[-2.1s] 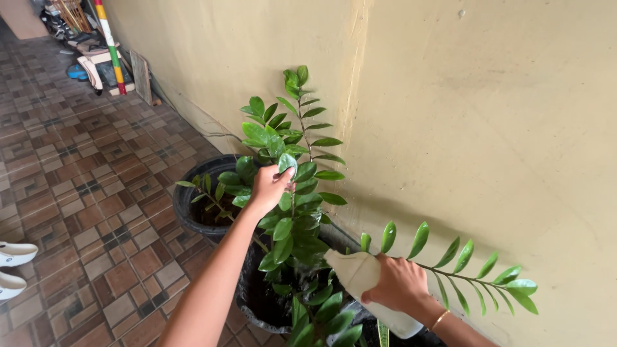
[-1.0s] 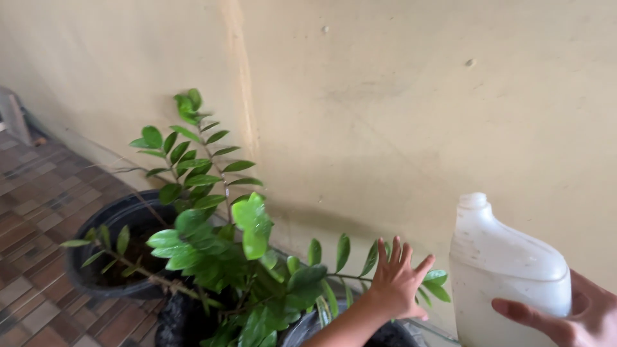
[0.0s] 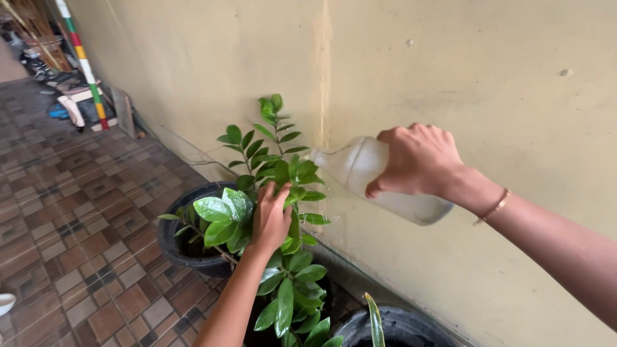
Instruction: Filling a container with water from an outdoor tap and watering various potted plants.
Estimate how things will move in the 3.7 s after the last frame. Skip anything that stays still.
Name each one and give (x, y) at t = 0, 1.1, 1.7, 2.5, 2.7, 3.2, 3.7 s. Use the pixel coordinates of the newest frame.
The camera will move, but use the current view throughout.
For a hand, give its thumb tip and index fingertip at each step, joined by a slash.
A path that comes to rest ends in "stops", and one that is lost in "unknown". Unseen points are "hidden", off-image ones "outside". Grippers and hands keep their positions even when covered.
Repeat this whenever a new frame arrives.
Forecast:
white plastic bottle: (386, 179) (346, 222) (350, 251) (359, 229) (378, 236) (482, 230) (502, 251)
left hand: (286, 208)/(290, 184) (274, 212)/(277, 185) (276, 205)/(276, 183) (288, 197)/(287, 176) (300, 208)/(301, 186) outside (316, 262)/(323, 235)
right hand: (375, 196)/(382, 147) (349, 242)/(352, 211) (356, 267)/(355, 231) (360, 244)/(364, 207) (373, 242)/(382, 214) (483, 241)/(498, 210) (504, 260)/(500, 214)

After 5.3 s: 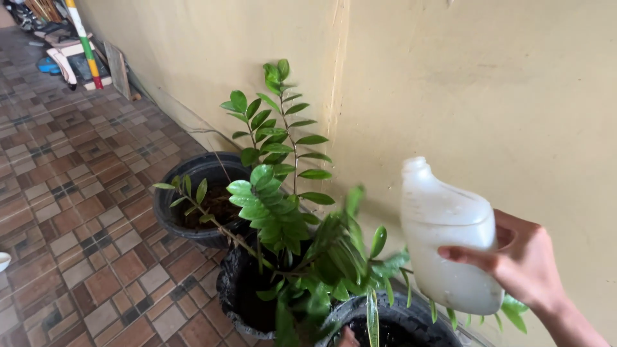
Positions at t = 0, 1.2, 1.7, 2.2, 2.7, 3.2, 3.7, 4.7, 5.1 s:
white plastic bottle: (450, 241) (354, 197) (335, 235) (343, 259) (425, 234) (533, 289) outside hidden hidden
left hand: outside/(373, 331) (301, 182)/(298, 174) (292, 176)/(295, 172) (289, 176)/(290, 173) (322, 232)/(320, 221) (345, 299)/(338, 288) outside unknown
right hand: (447, 251)/(461, 216) (355, 209)/(367, 186) (333, 245)/(346, 223) (339, 270)/(356, 246) (431, 250)/(445, 212) (551, 326)/(564, 268) outside unknown

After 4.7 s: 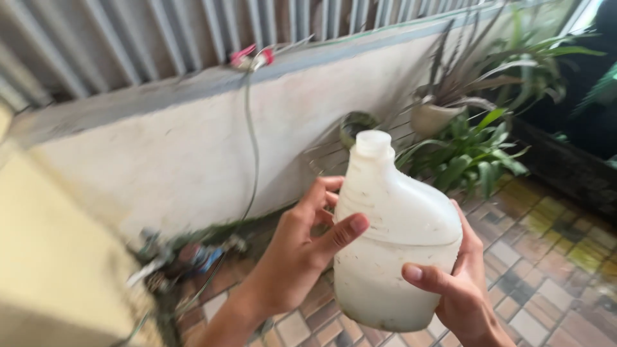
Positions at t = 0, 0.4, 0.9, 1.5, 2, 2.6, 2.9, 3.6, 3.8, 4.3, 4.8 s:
white plastic bottle: (395, 241) (442, 138) (436, 99) (455, 97) (438, 134) (424, 144) (422, 139) (432, 132) (428, 133) (417, 119) (451, 157)
left hand: (365, 219)/(358, 184) (435, 91)/(426, 91) (421, 59)/(423, 64) (391, 96)/(391, 98) (378, 172)/(363, 163) (368, 188)/(370, 176) (372, 188)/(373, 167) (370, 182)/(369, 160) (352, 184)/(341, 191) (359, 167)/(335, 156) (384, 186)/(392, 202)
right hand: (410, 266)/(412, 197) (450, 150)/(460, 123) (424, 106)/(453, 86) (450, 104)/(464, 85) (445, 146)/(435, 117) (428, 149)/(409, 136) (425, 142)/(408, 131) (433, 136)/(418, 124) (432, 138)/(411, 124) (421, 125)/(401, 112) (459, 163)/(429, 148)

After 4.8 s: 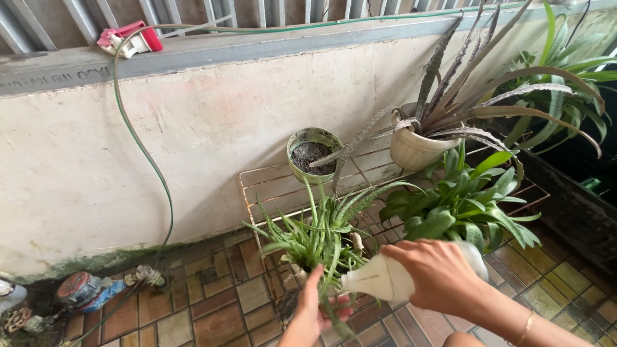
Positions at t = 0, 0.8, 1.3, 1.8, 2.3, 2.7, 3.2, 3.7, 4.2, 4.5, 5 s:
white plastic bottle: (410, 273) (466, 208) outside outside outside outside outside outside outside outside (601, 33)
left hand: (316, 267)/(330, 288) (260, 287)/(261, 281) (342, 138)/(336, 142) (464, 105)/(460, 105) (437, 83)/(433, 71) (463, 54)/(449, 61) (444, 56)/(437, 54) (406, 120)/(394, 129) (427, 72)/(418, 65) (431, 64)/(422, 67) (410, 103)/(407, 125)
right hand: (420, 288)/(381, 244) (459, 217)/(468, 172) outside outside outside (592, 17)/outside (577, 6)/outside (585, 12)/outside (537, 18)/outside (532, 17)/outside (609, 49)/(564, 18)

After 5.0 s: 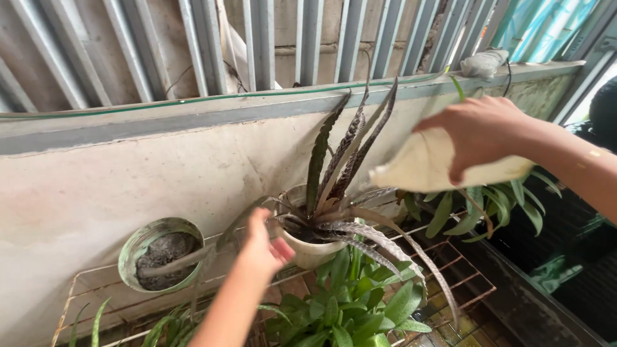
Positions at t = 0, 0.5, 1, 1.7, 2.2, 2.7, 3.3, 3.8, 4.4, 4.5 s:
white plastic bottle: (451, 160) (500, 198) (479, 157) (519, 242) (547, 145) (477, 133) (493, 116) (318, 205) outside outside
left hand: (269, 211)/(276, 232) (372, 209)/(365, 245) (353, 230)/(356, 234) (357, 224)/(362, 221) (362, 215)/(371, 235) (331, 242)/(336, 246) (299, 261)/(306, 258) (70, 318)/(79, 311) outside outside
right hand: (461, 182)/(414, 135) (522, 221)/(461, 167) (486, 185)/(438, 131) (555, 272)/(468, 207) (557, 167)/(512, 121) (495, 152)/(442, 123) (520, 115)/(501, 101) unknown

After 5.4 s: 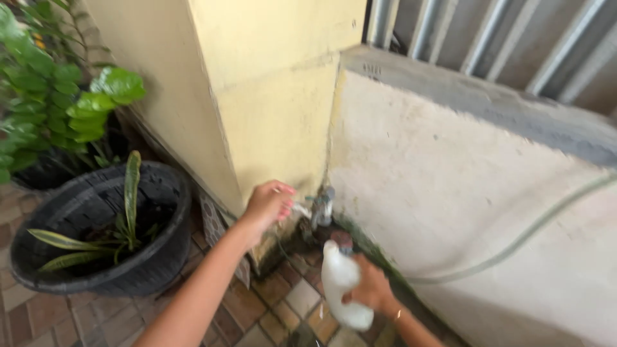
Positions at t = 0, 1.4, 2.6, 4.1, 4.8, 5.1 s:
white plastic bottle: (345, 287) (319, 237) (325, 244) stops
teal tap handle: (319, 200) (319, 200) (335, 188) (346, 191) (338, 189) (338, 189)
left hand: (288, 198)/(294, 196) (314, 197)/(312, 204) (326, 203)/(341, 194) (343, 191)/(336, 191) (315, 217)/(325, 210) (333, 229)/(324, 223)
right hand: (343, 300)/(351, 259) (325, 252)/(333, 219) (333, 260)/(330, 224) (332, 261)/(336, 236) (336, 263)/(336, 231) (337, 263)/(337, 231)

